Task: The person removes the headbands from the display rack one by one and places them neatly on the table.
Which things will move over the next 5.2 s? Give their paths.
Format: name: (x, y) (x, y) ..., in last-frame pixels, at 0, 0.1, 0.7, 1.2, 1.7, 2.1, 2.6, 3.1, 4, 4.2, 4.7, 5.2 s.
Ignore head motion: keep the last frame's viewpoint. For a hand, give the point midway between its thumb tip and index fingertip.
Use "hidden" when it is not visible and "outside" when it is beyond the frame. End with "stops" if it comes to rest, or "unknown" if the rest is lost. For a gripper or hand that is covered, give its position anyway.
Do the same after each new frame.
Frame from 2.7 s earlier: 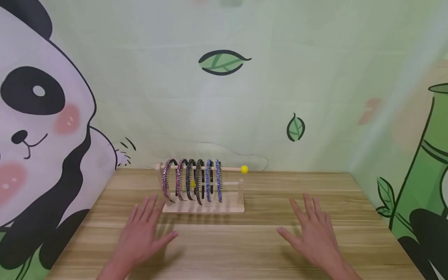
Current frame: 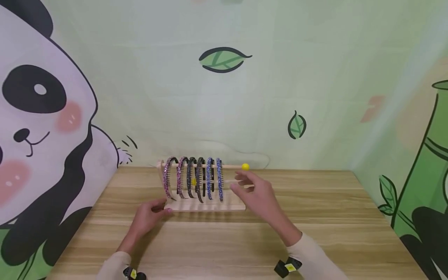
blue rhinestone headband: (220, 177) (220, 177) (220, 177) (220, 177) (221, 177) (220, 174) (224, 169) (226, 165) (229, 159) (232, 159) (241, 159) (249, 158)
right hand: (229, 175) (228, 175) (220, 176) (217, 179) (217, 179) (219, 178) (221, 173) (224, 170) (226, 166) (229, 166) (237, 166) (245, 165)

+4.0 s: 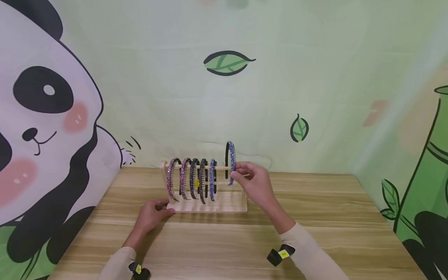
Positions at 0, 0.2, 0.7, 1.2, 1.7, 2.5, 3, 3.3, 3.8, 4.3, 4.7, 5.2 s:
blue rhinestone headband: (232, 161) (234, 161) (243, 160) (252, 160) (262, 160) (284, 160) (295, 159) (304, 158) (320, 160) (332, 161) (342, 164) (351, 171)
right hand: (229, 167) (231, 167) (240, 168) (247, 167) (257, 167) (272, 165) (281, 165) (289, 165) (301, 165) (311, 164) (318, 165) (324, 171)

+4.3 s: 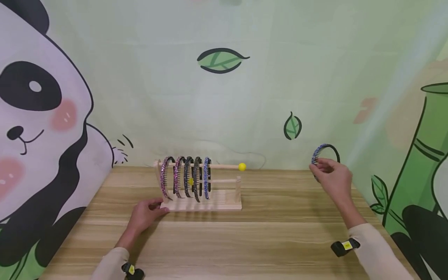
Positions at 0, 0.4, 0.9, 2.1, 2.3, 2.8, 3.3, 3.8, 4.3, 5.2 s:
blue rhinestone headband: (324, 159) (334, 161) (342, 168) (343, 183) (343, 184) (341, 186) (340, 188) (339, 190) stops
right hand: (304, 161) (310, 163) (317, 168) (318, 179) (317, 180) (315, 182) (314, 184) (314, 182) (315, 173) (295, 163)

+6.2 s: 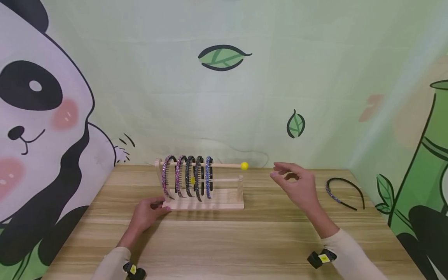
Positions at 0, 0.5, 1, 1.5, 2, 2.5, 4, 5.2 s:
blue rhinestone headband: (209, 176) (209, 176) (209, 176) (209, 176) (209, 176) (209, 176) (210, 173) (214, 161)
right hand: (267, 167) (250, 172) (233, 175) (218, 175) (209, 175) (206, 174) (208, 174) (212, 164)

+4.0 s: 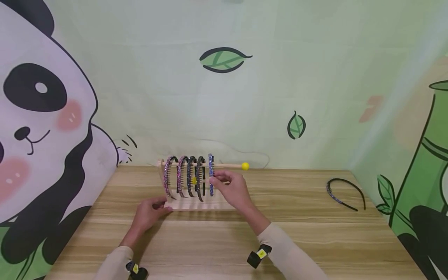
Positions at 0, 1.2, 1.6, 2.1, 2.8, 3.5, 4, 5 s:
blue rhinestone headband: (211, 173) (215, 162) (222, 158) (235, 155) (251, 156) (270, 156) (284, 159) (305, 167)
right hand: (209, 174) (213, 165) (219, 160) (232, 156) (244, 157) (257, 157) (266, 159) (281, 164)

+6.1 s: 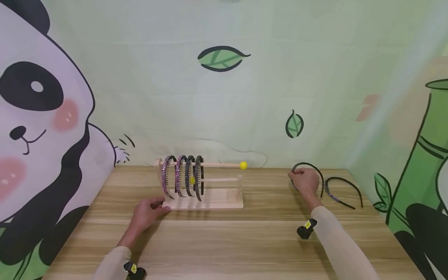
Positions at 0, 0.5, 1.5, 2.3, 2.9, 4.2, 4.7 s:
blue rhinestone headband: (307, 177) (305, 179) (305, 184) stops
right hand: (283, 170) (282, 173) (281, 175) (282, 175) (282, 165) (257, 163) (240, 165)

